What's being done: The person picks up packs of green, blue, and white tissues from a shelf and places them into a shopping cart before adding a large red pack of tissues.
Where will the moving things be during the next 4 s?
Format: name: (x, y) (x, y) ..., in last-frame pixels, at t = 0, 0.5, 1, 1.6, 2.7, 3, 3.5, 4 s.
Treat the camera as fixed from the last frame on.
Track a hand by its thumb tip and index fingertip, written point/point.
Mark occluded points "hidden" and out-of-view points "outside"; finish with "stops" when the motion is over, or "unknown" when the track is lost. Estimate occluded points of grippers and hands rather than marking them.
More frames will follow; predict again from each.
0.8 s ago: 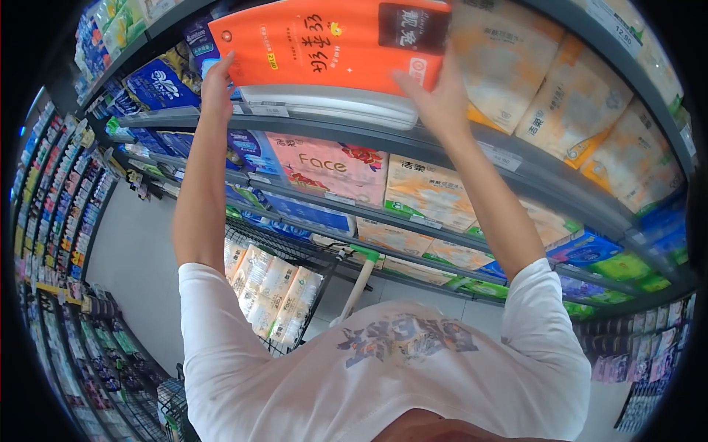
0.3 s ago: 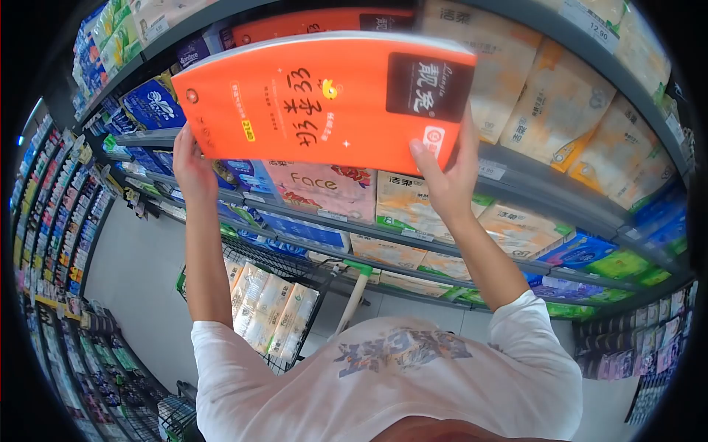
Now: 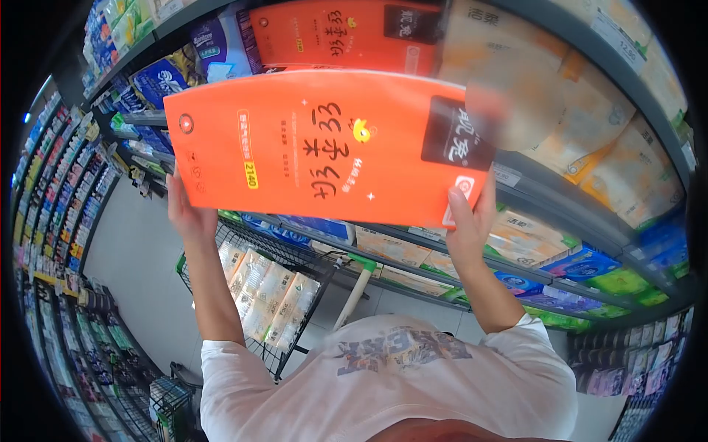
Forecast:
large orange-red tissue pack: (330, 149) (262, 265) (243, 287) (177, 250) (201, 262) stops
beige and white tissue pack: (228, 261) (228, 261) (228, 261) (215, 278) (208, 276) (212, 281) stops
left hand: (167, 178)/(185, 149) (181, 290)/(180, 269) (196, 332)/(194, 321) (224, 291)/(217, 290) (229, 292)/(222, 291) (234, 230)/(229, 224) (316, 176)/(316, 165) (365, 304)/(353, 292)
right hand: (448, 191)/(474, 149) (348, 267)/(354, 229) (282, 255)/(286, 245) (192, 253)/(168, 239) (225, 256)/(224, 251) (259, 220)/(258, 214) (377, 129)/(378, 126) (388, 170)/(387, 166)

